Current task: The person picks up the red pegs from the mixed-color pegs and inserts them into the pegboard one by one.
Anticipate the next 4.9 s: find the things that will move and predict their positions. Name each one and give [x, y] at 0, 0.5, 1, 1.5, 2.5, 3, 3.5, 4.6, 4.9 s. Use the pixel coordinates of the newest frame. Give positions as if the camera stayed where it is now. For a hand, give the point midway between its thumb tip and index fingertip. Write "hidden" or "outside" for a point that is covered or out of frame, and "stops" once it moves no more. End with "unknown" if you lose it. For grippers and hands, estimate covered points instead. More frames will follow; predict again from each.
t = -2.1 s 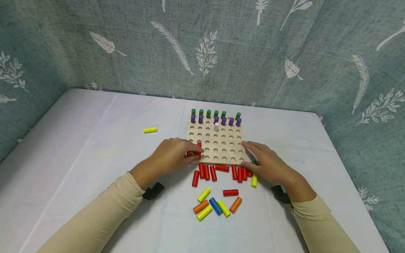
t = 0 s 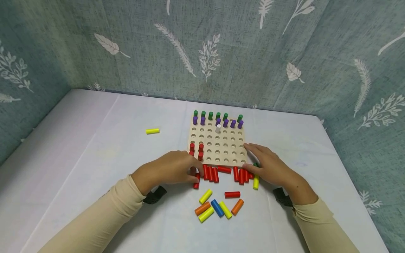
red peg: [197, 182] [198, 182] [200, 181] [201, 180] [205, 162] [207, 155] [205, 147] stops
left hand: [195, 181] [194, 180] [195, 179] [194, 181] [196, 164] [200, 157] [198, 147] [203, 145] [202, 147]

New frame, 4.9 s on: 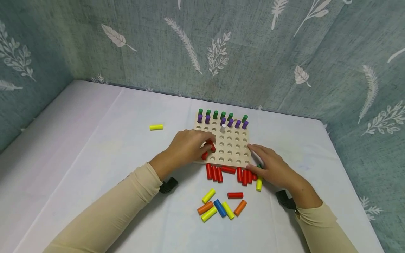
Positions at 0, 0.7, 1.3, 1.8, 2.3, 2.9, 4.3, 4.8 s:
left hand: [207, 146] [208, 147] [209, 147] [210, 148] [209, 149] [210, 144] [208, 172] [206, 173]

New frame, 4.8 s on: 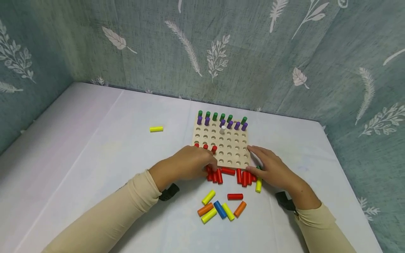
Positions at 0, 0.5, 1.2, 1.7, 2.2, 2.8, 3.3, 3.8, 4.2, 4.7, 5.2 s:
red peg: [209, 174] [209, 176] [211, 173] [212, 164] [212, 160] [212, 157] stops
left hand: [206, 174] [206, 177] [207, 175] [212, 165] [212, 162] [211, 161] [209, 160] stops

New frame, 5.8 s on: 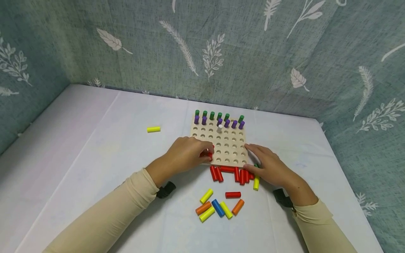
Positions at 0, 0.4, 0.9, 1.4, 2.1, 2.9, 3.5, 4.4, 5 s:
left hand: [206, 158] [206, 158] [206, 158] [207, 157] [212, 159] [211, 174] [209, 177] [208, 176] [215, 169]

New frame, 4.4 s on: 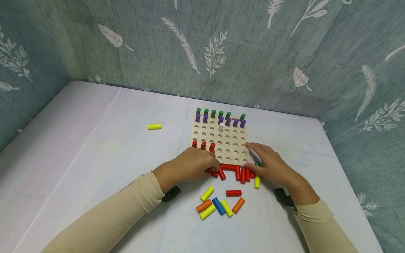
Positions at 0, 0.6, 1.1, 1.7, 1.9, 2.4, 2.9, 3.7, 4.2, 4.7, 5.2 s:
red peg: [213, 172] [214, 168] [216, 161] [218, 156] [218, 154] [218, 150] [217, 148] [216, 149] [216, 151] stops
left hand: [209, 174] [216, 168] [216, 162] [218, 158] [218, 155] [217, 151] [215, 150] [214, 152] [214, 155] stops

